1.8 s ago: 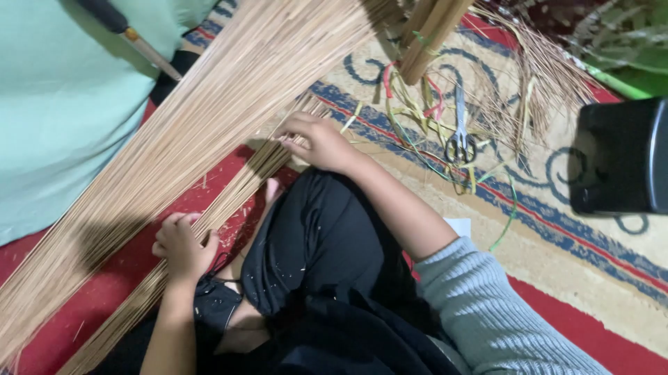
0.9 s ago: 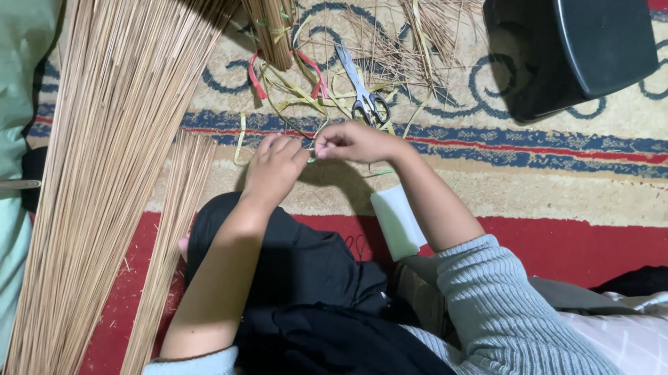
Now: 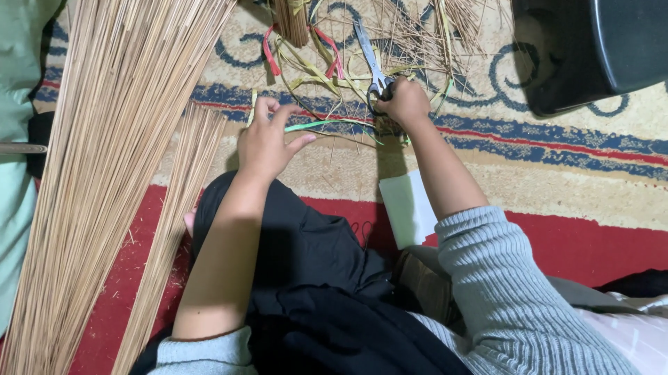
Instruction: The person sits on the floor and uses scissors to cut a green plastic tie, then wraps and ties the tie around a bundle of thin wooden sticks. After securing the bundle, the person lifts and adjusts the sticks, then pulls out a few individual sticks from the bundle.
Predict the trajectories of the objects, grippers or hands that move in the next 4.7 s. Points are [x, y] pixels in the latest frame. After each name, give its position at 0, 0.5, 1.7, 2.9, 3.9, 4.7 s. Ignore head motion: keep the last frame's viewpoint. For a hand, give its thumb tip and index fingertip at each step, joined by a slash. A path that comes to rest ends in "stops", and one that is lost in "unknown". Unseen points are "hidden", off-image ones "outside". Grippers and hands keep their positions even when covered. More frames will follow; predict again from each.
black-handled scissors: [379, 78] [443, 69] [395, 125] [388, 129] [341, 174] [363, 131]
green plastic tie: [329, 122] [324, 123] [331, 98] [303, 110] [286, 164] [302, 178]
left hand: [312, 139]/[298, 113] [300, 121]/[299, 112] [292, 114]/[291, 126] [295, 126]/[297, 132] [296, 124]/[314, 118] [332, 140]/[343, 137]
right hand: [375, 107]/[393, 96] [424, 65]/[439, 76] [409, 128]/[379, 153] [403, 135]/[382, 163] [340, 186]/[357, 192] [400, 134]/[376, 171]

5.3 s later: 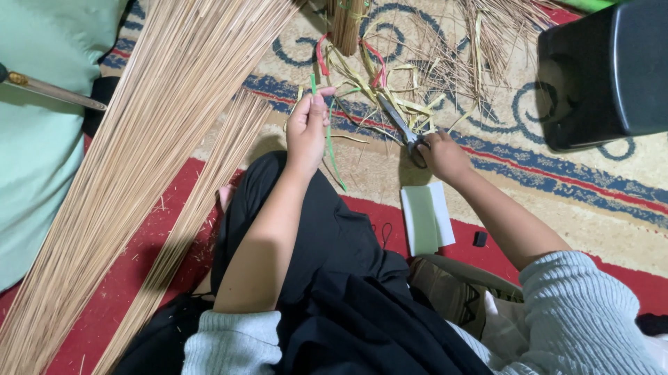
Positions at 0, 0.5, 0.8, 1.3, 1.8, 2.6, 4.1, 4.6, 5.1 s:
green plastic tie: [326, 130] [306, 122] [297, 93] [265, 112] [301, 105] [253, 133] [237, 124] [257, 123] [256, 121]
small bundle of thin wooden sticks: [183, 231] [183, 231] [183, 231] [153, 252] [125, 239] [119, 245] [106, 263] [98, 254] [94, 253]
left hand: [316, 98]/[331, 89] [240, 94]/[256, 89] [205, 133]/[200, 132] [246, 156]/[234, 147] [244, 147]/[222, 137] [247, 137]/[236, 106] [241, 122]/[231, 106] [258, 128]/[249, 128] [254, 127]/[249, 135]
right hand: [418, 150]/[426, 143] [336, 121]/[328, 130] [316, 98]/[310, 100] [283, 119]/[280, 123] [305, 110]/[300, 110] [243, 115]/[256, 130] [255, 123]/[246, 126] [264, 48]/[251, 50] [254, 63]/[244, 50]

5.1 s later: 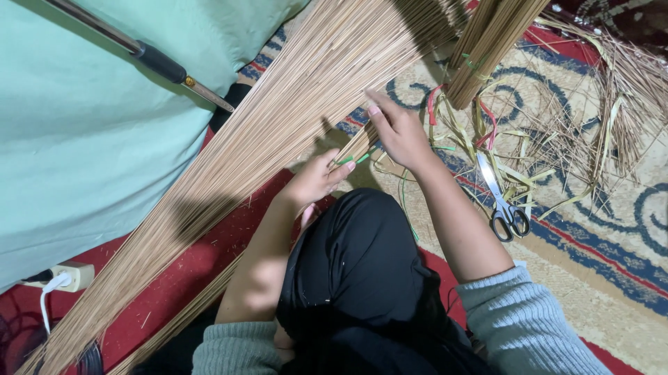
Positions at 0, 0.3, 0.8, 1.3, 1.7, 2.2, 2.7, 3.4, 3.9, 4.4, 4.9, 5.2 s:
green plastic tie: [355, 159] [347, 167] [357, 174] [341, 151] [348, 174] [375, 208] [394, 205] [381, 205] [381, 189] [383, 203] [384, 220] [384, 224]
small bundle of thin wooden sticks: [228, 275] [224, 268] [235, 276] [241, 253] [243, 254] [224, 301] [247, 293] [235, 302] [235, 298] [254, 287] [258, 298] [259, 296]
left hand: [352, 164]/[345, 169] [332, 158]/[333, 161] [353, 180]/[345, 195] [335, 151]/[335, 145] [349, 156]/[355, 145] [365, 205]/[368, 196] [384, 213]/[392, 209] [382, 196]/[382, 203] [381, 210]/[381, 182] [383, 215]/[381, 213] [379, 237]/[370, 239] [373, 245]/[371, 247]
right hand: [371, 109]/[364, 93] [356, 181]/[359, 182] [351, 158]/[348, 158] [350, 166]/[350, 166] [353, 172]/[354, 178] [380, 206]/[385, 209] [385, 210]/[385, 219] [379, 211]/[386, 201] [384, 204]/[382, 205] [388, 211]/[382, 209] [399, 234]/[390, 219] [402, 233]/[392, 225]

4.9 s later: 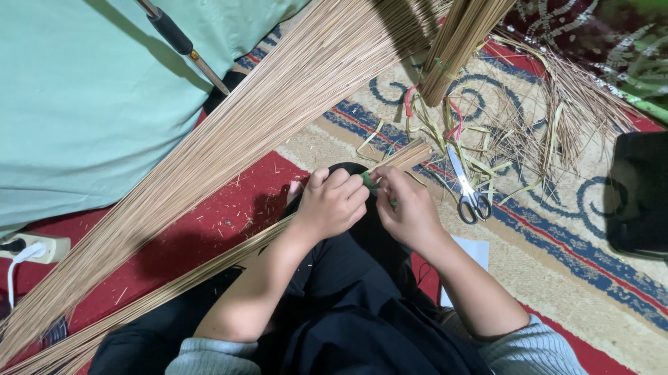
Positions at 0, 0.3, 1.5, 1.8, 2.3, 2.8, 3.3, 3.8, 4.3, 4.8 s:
green plastic tie: [368, 180] [368, 187] [373, 179] [377, 171] [363, 177] [360, 169] [375, 174] [376, 179] [376, 181] [372, 184]
left hand: [364, 193]/[355, 198] [358, 205]/[356, 207] [371, 197]/[363, 183] [373, 186]/[367, 178] [365, 180]/[365, 180] [364, 185]/[346, 174] [365, 184]/[368, 185] [370, 185]/[370, 188] [364, 195]/[366, 196] [372, 204]/[362, 193]
right hand: [381, 195]/[373, 179] [384, 196]/[375, 188] [385, 183]/[377, 174] [372, 187]/[369, 184] [373, 181]/[368, 176] [374, 181]/[371, 175] [378, 184]/[375, 180] [376, 187]/[375, 184] [390, 177]/[380, 163] [385, 179]/[383, 170]

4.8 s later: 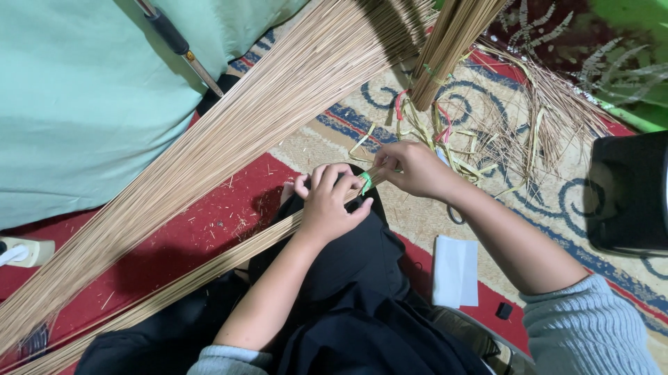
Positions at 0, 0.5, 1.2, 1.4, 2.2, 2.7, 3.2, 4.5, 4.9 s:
left hand: [365, 201]/[356, 191] [365, 191]/[361, 184] [358, 187]/[355, 187] [354, 181]/[350, 182] [361, 186]/[356, 187] [357, 189]/[348, 194] [356, 190]/[347, 194] [360, 184]/[359, 182] [362, 186]/[362, 181]
right hand: [378, 178]/[376, 169] [378, 175]/[371, 163] [370, 186]/[370, 176] [368, 186]/[368, 175] [375, 176]/[374, 174] [366, 186]/[367, 180] [370, 178]/[374, 173] stops

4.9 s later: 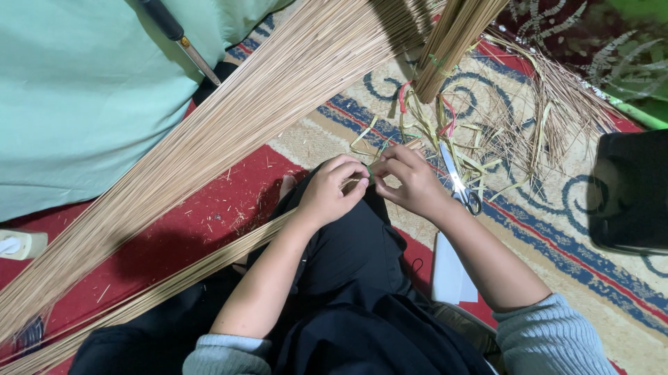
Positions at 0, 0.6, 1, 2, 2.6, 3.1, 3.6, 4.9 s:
small bundle of thin wooden sticks: [246, 245] [303, 218] [244, 239] [246, 235] [216, 246] [247, 237] [299, 220] [308, 217]
left hand: [366, 182]/[366, 176] [364, 183]/[362, 180] [348, 179]/[350, 179] [358, 175]/[358, 176] [356, 174]/[355, 177] [339, 170]/[341, 169] [355, 171]/[352, 174] [354, 178]/[350, 175]

